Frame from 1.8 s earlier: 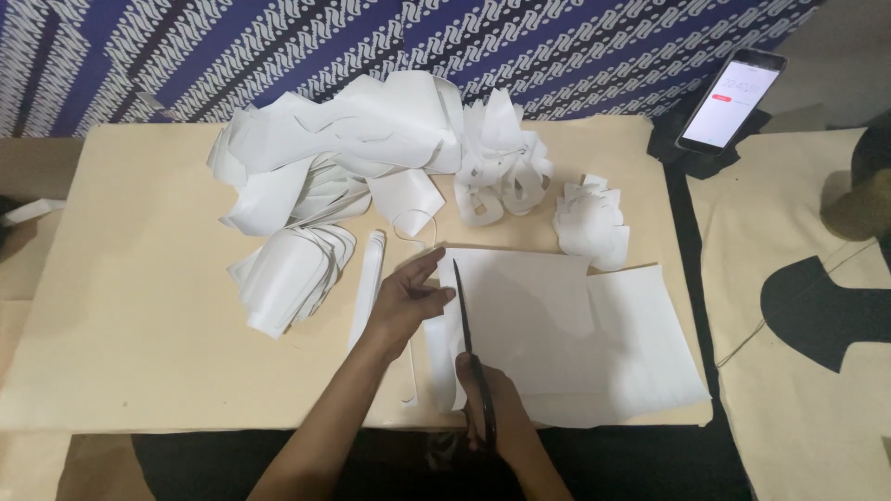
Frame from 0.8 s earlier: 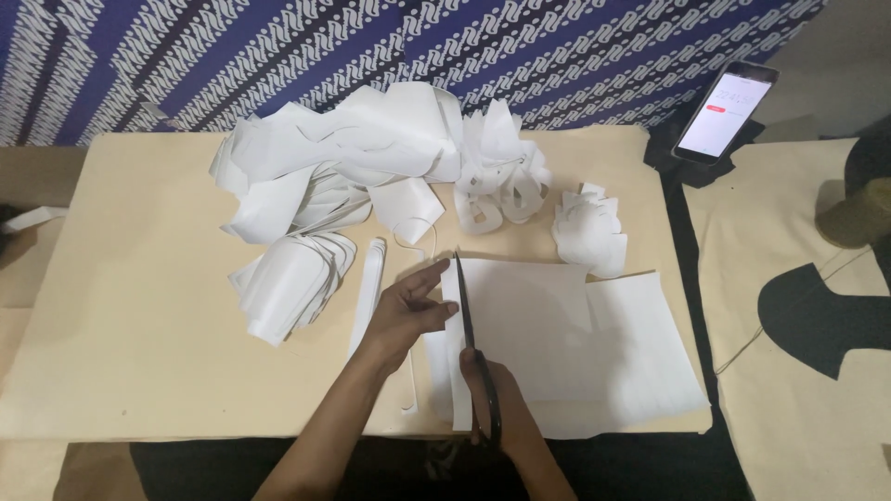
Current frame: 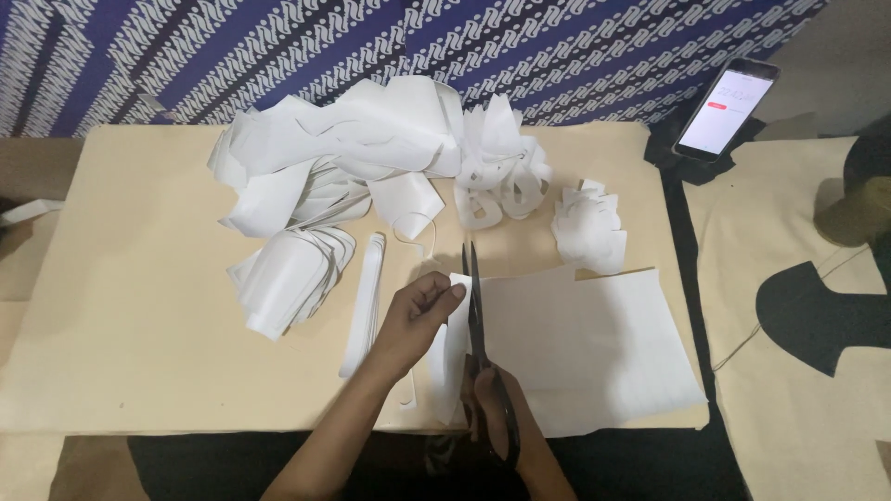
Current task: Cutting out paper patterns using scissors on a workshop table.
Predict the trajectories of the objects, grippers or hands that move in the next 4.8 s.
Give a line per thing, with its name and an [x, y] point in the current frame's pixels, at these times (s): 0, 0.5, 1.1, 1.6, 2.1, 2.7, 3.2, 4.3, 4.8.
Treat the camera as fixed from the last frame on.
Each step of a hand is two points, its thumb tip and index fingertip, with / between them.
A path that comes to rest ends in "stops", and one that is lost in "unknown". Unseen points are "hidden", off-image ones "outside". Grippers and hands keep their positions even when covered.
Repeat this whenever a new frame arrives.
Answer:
black scissors: [482, 362] [489, 375] [503, 394] [505, 404] [501, 401] [499, 411] [502, 412] [511, 411] [513, 405]
narrow white paper strip: [455, 341] [446, 335] [443, 314] [441, 309] [483, 296] [458, 318] [452, 304] [481, 297] [492, 288]
left hand: [460, 288]/[445, 308] [463, 289]/[463, 306] [467, 306]/[469, 316] [468, 312]/[471, 317] [485, 320]/[477, 307] [491, 359]/[478, 330] [485, 356]/[469, 306] [483, 367]/[500, 307] [494, 386]/[509, 316]
right hand: [487, 366]/[463, 388] [495, 386]/[492, 389] [486, 417]/[501, 429] [485, 430]/[503, 448] [506, 439]/[470, 455] [504, 473]/[463, 445] [511, 475]/[479, 452] [488, 458]/[495, 459] [500, 432]/[495, 434]

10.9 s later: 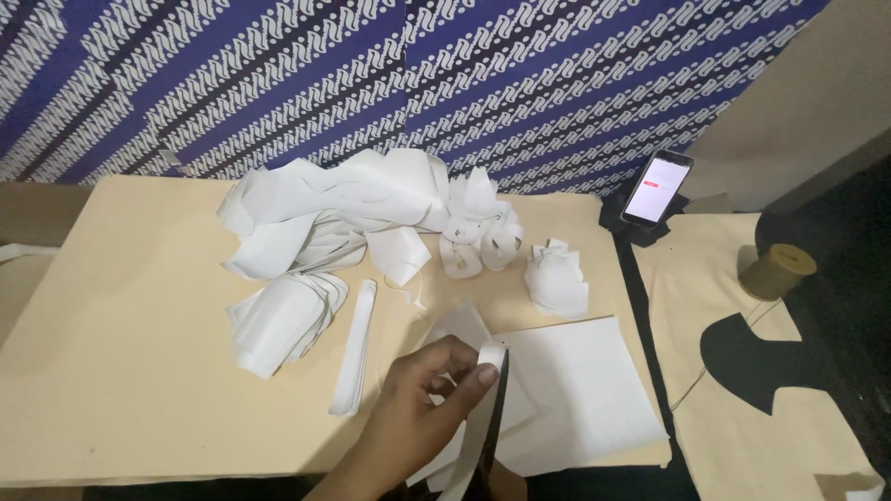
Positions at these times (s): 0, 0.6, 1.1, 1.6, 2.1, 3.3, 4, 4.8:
black scissors: hidden [495, 442] [491, 441] [495, 442] [497, 449] [484, 428] [527, 388] [610, 408]
narrow white paper strip: [480, 411] [485, 465] [481, 443] [453, 443] [454, 445] [409, 483] [329, 361] [356, 343]
left hand: [489, 368]/[474, 387] [492, 396]/[474, 419] [485, 398]/[476, 421] [483, 392]/[481, 409] [481, 419]/[488, 417] [427, 409]/[440, 397] [341, 326]/[336, 339] [355, 327]/[337, 330]

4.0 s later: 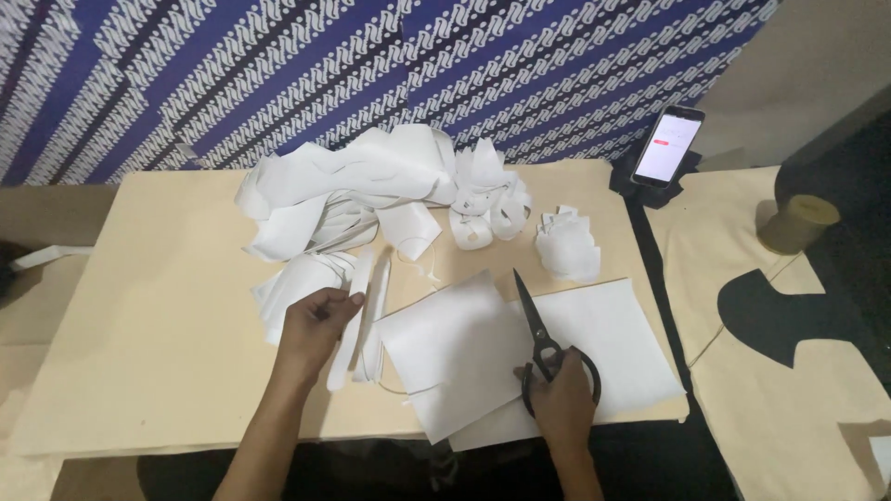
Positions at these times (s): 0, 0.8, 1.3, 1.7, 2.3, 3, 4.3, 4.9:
black scissors: [544, 348] [628, 365] [625, 366] [625, 368] [623, 372] [622, 370] [550, 453] [531, 450]
white paper sheet: [457, 355] [457, 355] [457, 355] [457, 355] [457, 355] [457, 355] [494, 316] [480, 332]
narrow white paper strip: [349, 320] [375, 309] [374, 311] [375, 310] [381, 306] [382, 319] stops
left hand: [360, 296]/[356, 308] [374, 300]/[357, 304] [377, 306]/[362, 310] [360, 311]/[362, 304] [392, 318]/[374, 314] [430, 328]/[425, 313] [527, 344]/[528, 361] [537, 361]/[538, 357]
right hand: [516, 365]/[546, 358] [600, 388]/[623, 390] [599, 385]/[620, 392] [600, 385]/[625, 391] [601, 391]/[625, 389] [602, 389]/[627, 386] [527, 489]/[526, 480] [518, 495]/[525, 464]

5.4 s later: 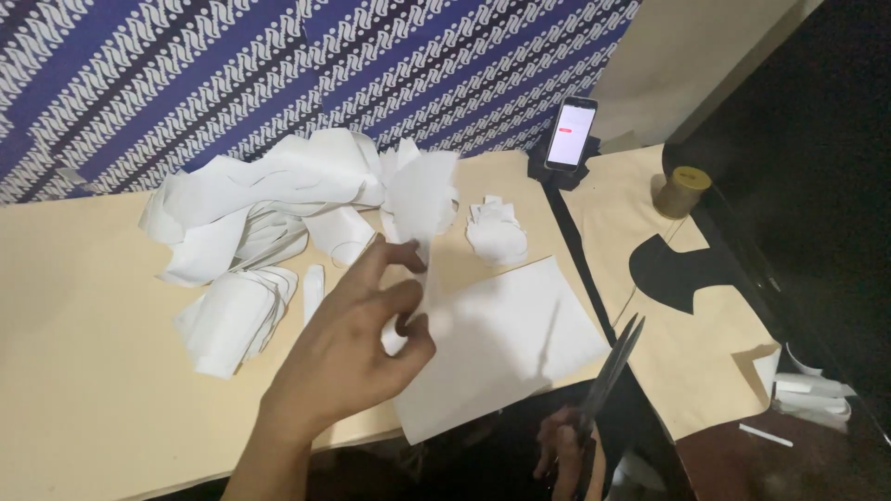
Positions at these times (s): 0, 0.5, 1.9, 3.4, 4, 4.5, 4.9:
black scissors: [590, 411] [593, 390] [517, 435] [453, 438] stops
white paper sheet: [422, 237] [466, 388] [510, 281] [470, 315] stops
left hand: [422, 321]/[412, 323] [391, 309]/[410, 310] [509, 315]/[507, 256] [431, 377]/[428, 346] stops
right hand: [560, 423]/[547, 416] [521, 398]/[538, 357] [507, 470]/[500, 466] [445, 445]/[438, 469] [444, 442]/[436, 466] [445, 445]/[434, 471] [447, 440]/[437, 478]

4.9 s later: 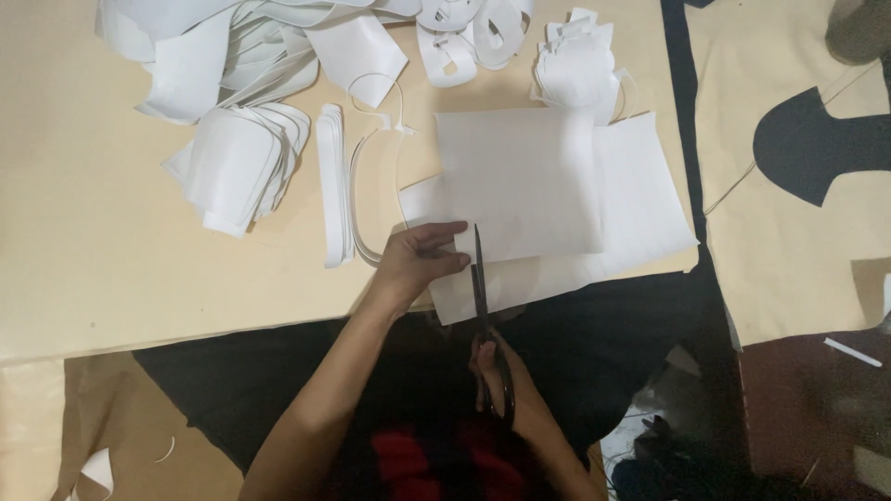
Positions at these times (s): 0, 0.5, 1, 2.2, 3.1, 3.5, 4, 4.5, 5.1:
black scissors: [484, 323] [484, 325] [482, 325] [480, 338] [476, 342] stops
white paper sheet: [519, 184] [519, 184] [520, 186] [521, 202] [519, 219] [522, 229] [521, 235] [518, 243] [516, 254]
left hand: [469, 262]/[467, 227] [468, 263]/[466, 228] [465, 258]/[461, 221] [465, 272]/[458, 231] [462, 281]/[456, 241] [461, 272]/[454, 233] [462, 279]/[455, 241] [457, 270]/[450, 231] [462, 282]/[452, 240]
right hand: [482, 328]/[467, 360] [474, 335]/[470, 366] [475, 332]/[465, 372] [468, 337]/[462, 380] [462, 339]/[457, 385] [465, 342]/[457, 386] [464, 341]/[456, 385] [463, 350]/[456, 387] [466, 347]/[457, 378]

